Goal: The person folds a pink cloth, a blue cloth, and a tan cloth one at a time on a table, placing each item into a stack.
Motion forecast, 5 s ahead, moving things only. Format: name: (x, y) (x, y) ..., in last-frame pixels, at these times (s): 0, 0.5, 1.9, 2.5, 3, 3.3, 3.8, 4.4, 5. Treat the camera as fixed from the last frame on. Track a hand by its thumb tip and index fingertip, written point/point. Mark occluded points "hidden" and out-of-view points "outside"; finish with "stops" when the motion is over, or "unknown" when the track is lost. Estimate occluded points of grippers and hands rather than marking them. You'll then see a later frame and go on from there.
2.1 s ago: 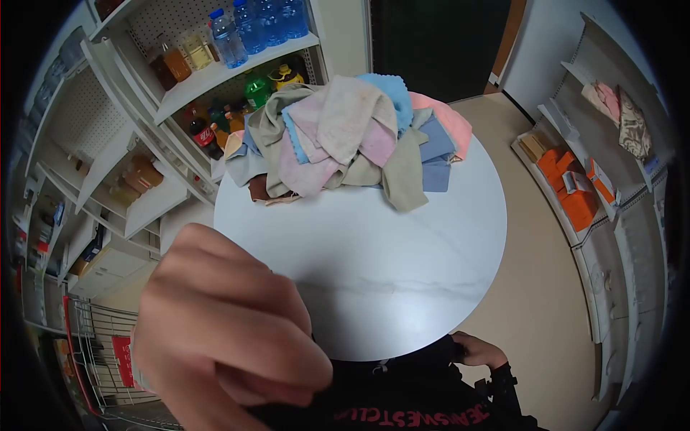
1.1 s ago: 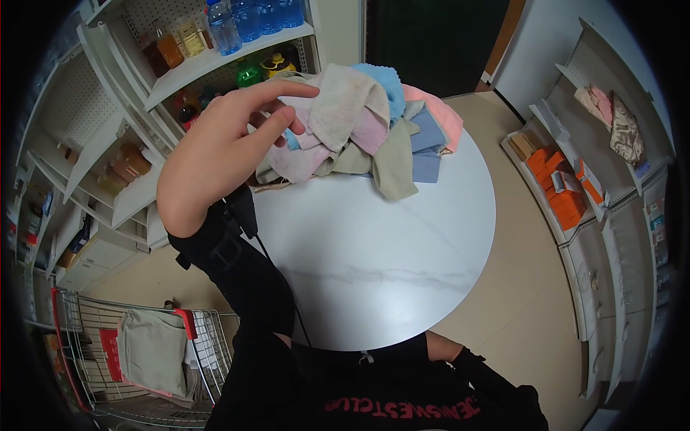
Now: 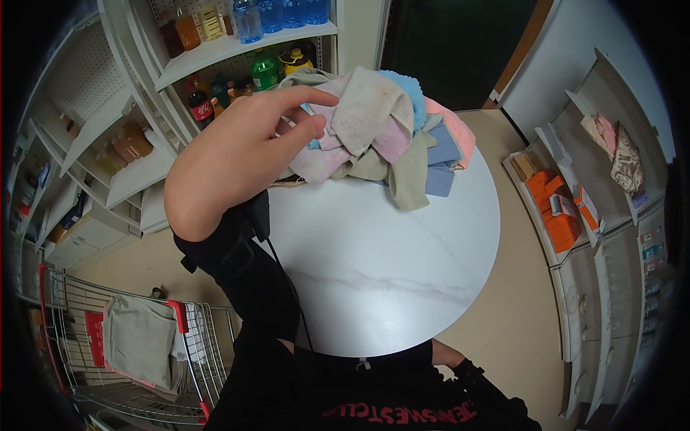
stained beige and pink cloth: (372, 111) (372, 111) (379, 110) (408, 165) (474, 240) (461, 212) (414, 277) (371, 286) (368, 271)
left hand: (316, 123)/(328, 102) (301, 120)/(314, 107) (364, 112)/(357, 97) (438, 131)/(439, 76) (425, 185)/(445, 172) (400, 204)/(402, 176) (294, 270)/(313, 256) (315, 335)/(324, 322) (306, 270)/(307, 242)
right hand: (403, 365)/(398, 340) (417, 350)/(421, 325) (481, 320)/(466, 318) (444, 172)/(448, 131) (551, 201)/(536, 189) (552, 182)/(539, 163) (500, 261)/(490, 247) (443, 301)/(444, 295) (435, 253)/(440, 252)

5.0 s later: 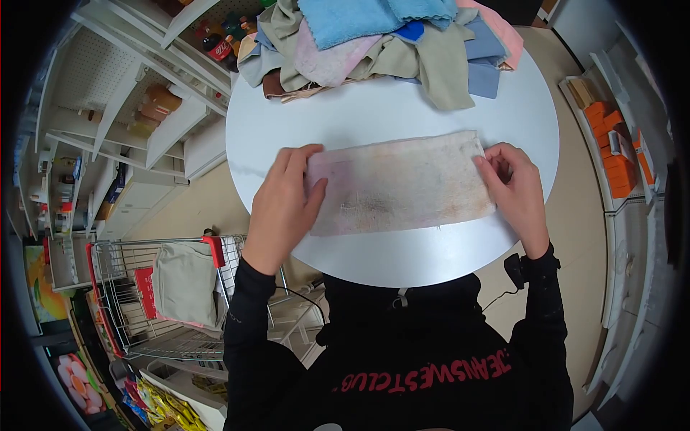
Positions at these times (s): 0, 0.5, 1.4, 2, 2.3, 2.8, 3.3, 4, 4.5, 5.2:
stained beige and pink cloth: (399, 183) (390, 185) (426, 209) (412, 216) (422, 211) (432, 200) (523, 137) (514, 160) stops
mottled pink cloth: (331, 61) (331, 61) (331, 61) (331, 61) (331, 61) (331, 61) (331, 61) (296, 57) (405, 187) (382, 130)
left hand: (324, 184)/(323, 151) (371, 234)/(375, 182) (357, 250)/(379, 231) (378, 214)/(367, 175) (399, 223)/(391, 170) (393, 245)/(390, 189) (325, 99)/(316, 66) (207, 19)/(245, 27) (305, 131)/(320, 116) (297, 82)/(299, 57)
right hand: (482, 164)/(488, 165) (439, 232)/(421, 196) (424, 264)/(400, 255) (456, 209)/(461, 164) (452, 211)/(453, 164) (448, 239)/(442, 189) (517, 182)/(519, 144) (460, 219)/(449, 182) (468, 171)/(458, 156) (449, 82)/(431, 52)

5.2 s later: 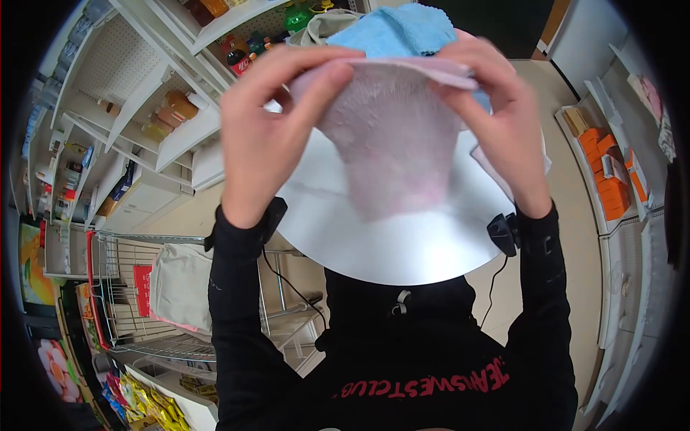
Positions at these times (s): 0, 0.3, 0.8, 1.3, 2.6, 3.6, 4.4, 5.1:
mottled pink cloth: (395, 135) (377, 219) (380, 239) (388, 216) (383, 196) (404, 221) (481, 223) (501, 136)
left hand: (345, 88)/(346, 72) (360, 313)/(378, 289) (367, 267)/(381, 249) (357, 176)/(348, 153) (339, 158)/(330, 146) (393, 286)/(402, 271) (369, 239)/(377, 221) (340, 213)/(352, 205)
right hand: (443, 96)/(432, 76) (451, 269)/(427, 267) (443, 287)/(420, 293) (478, 250)/(461, 247) (458, 250)/(447, 240) (454, 252)/(451, 237) (494, 228)/(492, 218) (515, 163)/(508, 137)

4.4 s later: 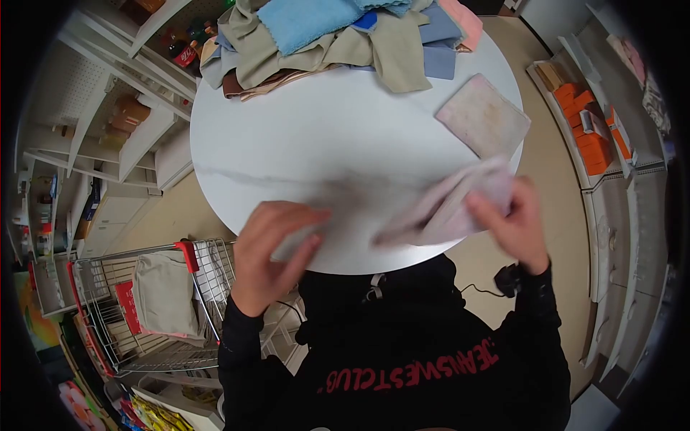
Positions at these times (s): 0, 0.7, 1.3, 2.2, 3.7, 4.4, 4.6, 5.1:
mottled pink cloth: (451, 207) (481, 97) (496, 95) stops
fluffy light blue cloth: (321, 19) (321, 19) (321, 19) (321, 19) (320, 213) (347, 156) (283, 176) (380, 228)
left hand: (318, 235)/(322, 215) (290, 203)/(301, 193) (289, 211)/(302, 204) (289, 210)/(301, 207) (305, 94)/(308, 90) (239, 190)/(232, 170) (186, 143)/(195, 132) (208, 192)/(195, 161)
right hand: (469, 206)/(466, 192) (490, 124)/(479, 94) (504, 118)/(506, 95) (539, 127)/(538, 115) (369, 193)/(359, 106) (496, 67)/(477, 51) (465, 70)/(445, 50) (575, 124)/(543, 102)

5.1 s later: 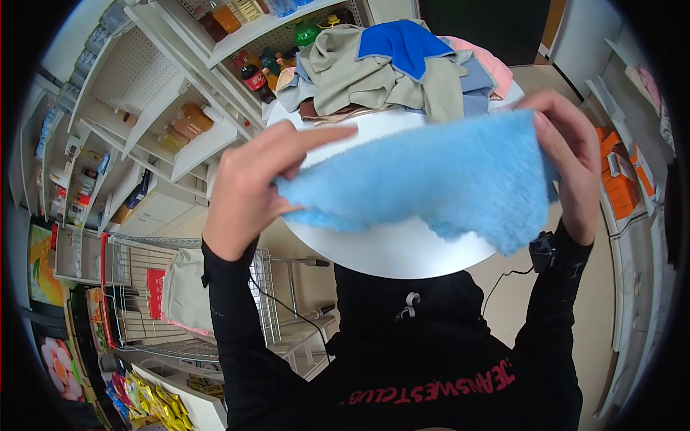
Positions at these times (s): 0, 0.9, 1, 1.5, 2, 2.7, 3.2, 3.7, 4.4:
fluffy light blue cloth: (431, 181) (371, 203) (362, 236) (403, 259) (371, 86) (387, 232) (371, 258) (366, 238) (367, 228)
left hand: (318, 160)/(314, 138) (318, 169)/(293, 113) (323, 240)/(302, 166) (332, 273)/(337, 238) (101, 43)/(103, 24) (337, 347)/(344, 329) (316, 331)/(321, 318) (282, 217)/(283, 209) (280, 208)/(276, 200)
right hand: (539, 121)/(523, 115) (476, 219)/(458, 178) (500, 246)/(479, 208) (497, 227)/(492, 215) unknown

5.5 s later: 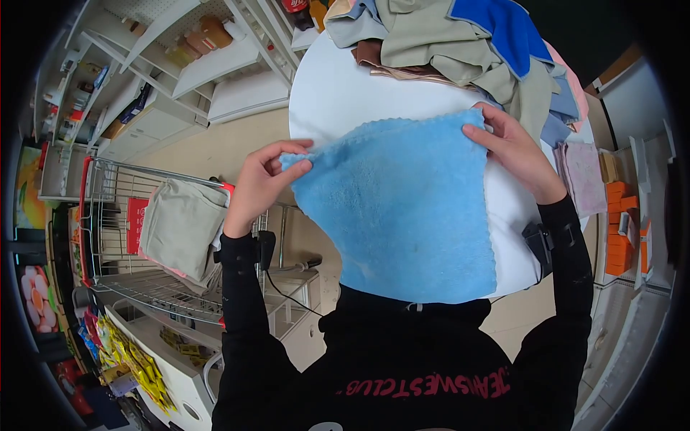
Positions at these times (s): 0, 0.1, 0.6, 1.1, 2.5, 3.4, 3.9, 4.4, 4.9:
fluffy light blue cloth: (404, 208) (407, 213) (407, 207) (420, 113) (434, 179) (438, 186) (441, 190) (438, 199) (439, 213)
left hand: (307, 165)/(305, 155) (308, 176)/(308, 168) (307, 163)/(308, 154) (236, 58)/(238, 51) (342, 254)/(353, 248) (385, 264)/(396, 257) (380, 275)/(393, 269) (378, 287)/(390, 270) (373, 237)/(391, 208)
right hand: (465, 128)/(462, 120) (467, 138)/(464, 131) (466, 131)/(463, 127) (567, 49)/(551, 28) (513, 252)/(516, 243) (504, 282)/(508, 277) (503, 270)/(506, 262) (504, 286)/(505, 278) (500, 225)/(497, 194)

